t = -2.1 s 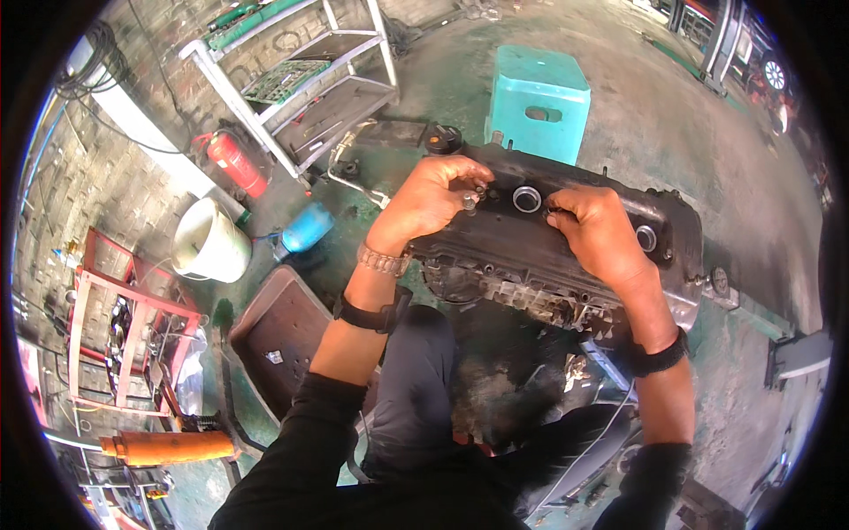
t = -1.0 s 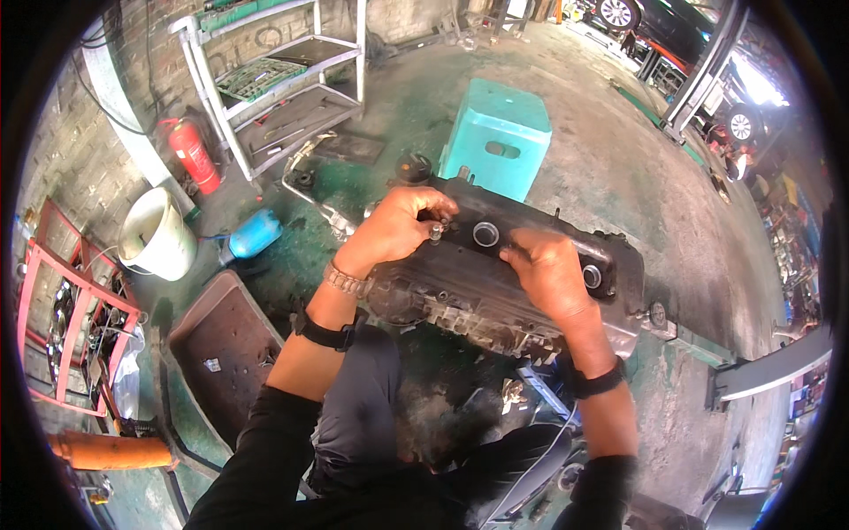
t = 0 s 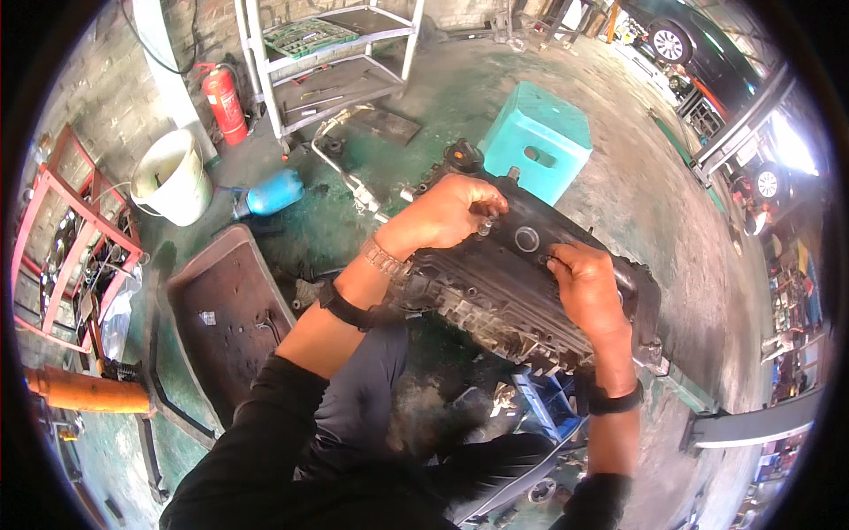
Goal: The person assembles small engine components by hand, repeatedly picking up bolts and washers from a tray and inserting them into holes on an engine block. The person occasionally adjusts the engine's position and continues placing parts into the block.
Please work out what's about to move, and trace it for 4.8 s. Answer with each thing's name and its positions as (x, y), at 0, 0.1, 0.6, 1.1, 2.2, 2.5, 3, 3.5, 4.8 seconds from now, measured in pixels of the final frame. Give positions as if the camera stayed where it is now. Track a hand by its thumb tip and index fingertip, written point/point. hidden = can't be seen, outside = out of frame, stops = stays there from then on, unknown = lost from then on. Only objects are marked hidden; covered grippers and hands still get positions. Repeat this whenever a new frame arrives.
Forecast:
left hand: (489, 223)/(501, 210) (490, 222)/(501, 210) (491, 222)/(504, 210) (491, 222)/(504, 210) (488, 226)/(503, 211) (486, 224)/(502, 210) (479, 224)/(496, 211) (473, 223)/(491, 210) (465, 218)/(481, 205)
right hand: (553, 263)/(552, 254) (554, 263)/(553, 253) (549, 262)/(553, 256) (545, 259)/(556, 261) (540, 255)/(560, 256) (538, 253)/(558, 259) (521, 252)/(551, 262) (543, 263)/(547, 257) (534, 253)/(535, 250)

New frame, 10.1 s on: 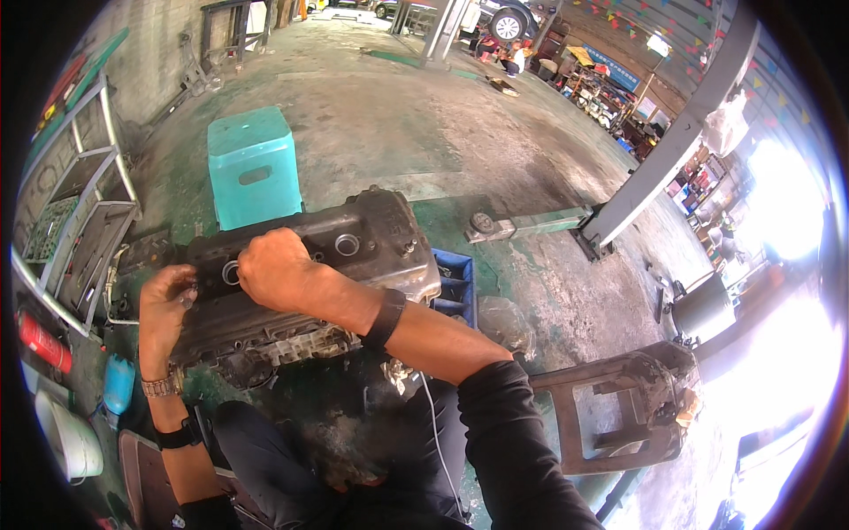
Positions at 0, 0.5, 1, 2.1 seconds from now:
left hand: (192, 296)/(192, 273) (191, 295)/(191, 274) (202, 290)/(200, 269) (242, 499)/(250, 496)
right hand: (247, 281)/(262, 276) (252, 283)/(257, 275) (268, 281)/(271, 275) (206, 371)/(198, 354)

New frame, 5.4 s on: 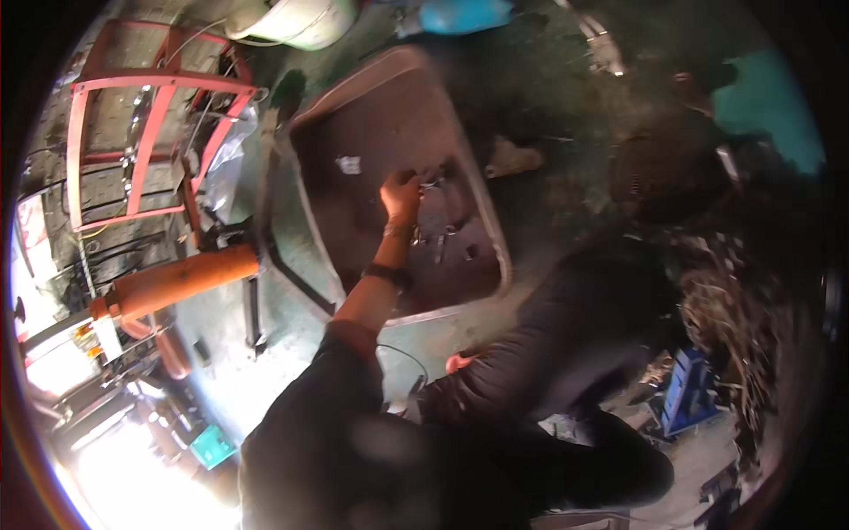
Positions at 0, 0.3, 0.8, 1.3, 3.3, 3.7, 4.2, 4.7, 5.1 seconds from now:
handful of small bolts and washers: (419, 188) (548, 170) (738, 461) (760, 474) hidden hidden hidden hidden hidden
left hand: (417, 176)/(413, 173) (555, 165)/(555, 150) (734, 475)/(771, 441) (754, 485)/(780, 454) unknown

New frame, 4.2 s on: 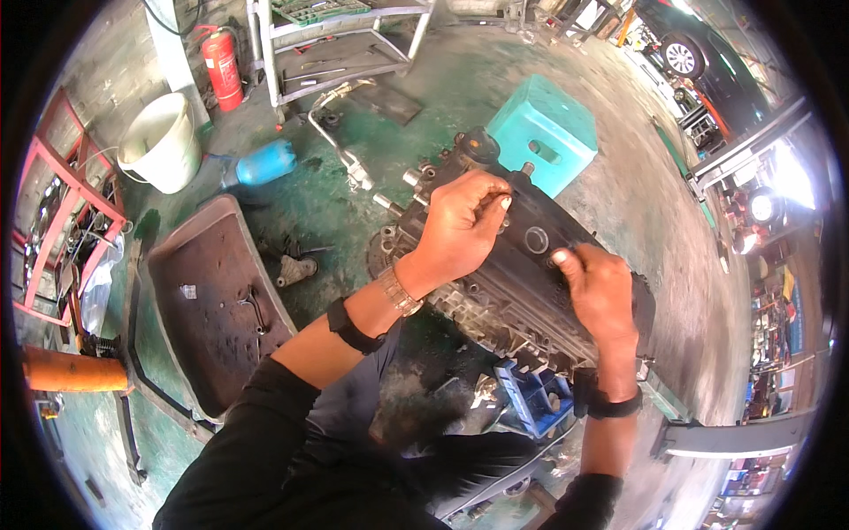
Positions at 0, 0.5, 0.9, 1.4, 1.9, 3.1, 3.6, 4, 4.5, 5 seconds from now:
handful of small bolts and washers: (503, 201) (502, 202) (502, 202) (503, 201) (502, 204) (470, 186) (469, 184) (466, 183) (468, 175) (479, 186)
left hand: (505, 197)/(508, 191) (503, 198)/(507, 191) (502, 197)/(506, 191) (504, 197)/(508, 191) (505, 201)/(506, 193) (480, 176)/(484, 173) (475, 176)/(482, 175) (474, 171)/(477, 168) (474, 171)/(476, 169) (486, 176)/(487, 174)
right hand: (560, 256)/(576, 264) (559, 265)/(564, 258) (554, 257)/(562, 255) (558, 257)/(572, 264) (556, 262)/(567, 262) (647, 321)/(648, 315) (649, 322)/(648, 316) (650, 322)/(649, 316) (646, 321)/(646, 315) (633, 332)/(639, 321)

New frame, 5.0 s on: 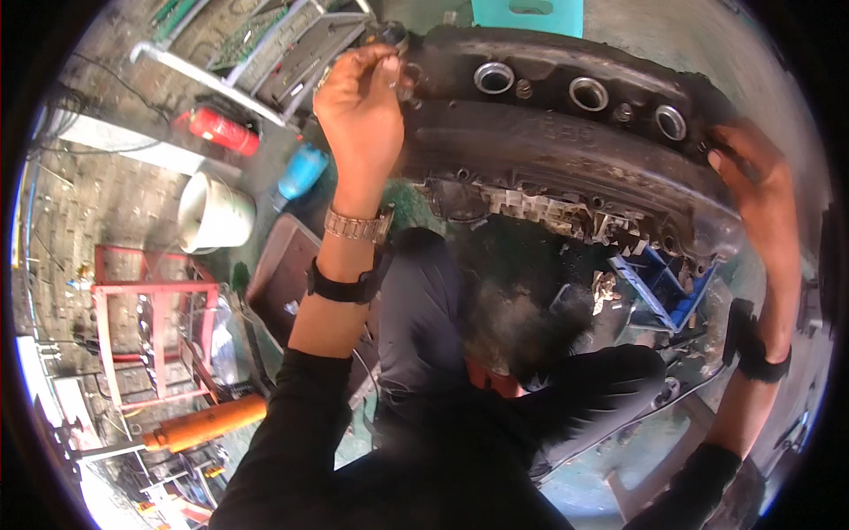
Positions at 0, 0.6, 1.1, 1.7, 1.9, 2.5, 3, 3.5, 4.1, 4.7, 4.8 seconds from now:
small dark metal bolt: (707, 146) (718, 152) (722, 154) (655, 114) (648, 115) (663, 111) (665, 108) (588, 83) (560, 85) stops
right hand: (720, 153)/(720, 134) (729, 165)/(716, 137) (731, 172)/(718, 141) (664, 128)/(644, 97) (654, 126)/(635, 99) (665, 129)/(647, 98) (666, 130)/(652, 105) (572, 100)/(546, 77) stops

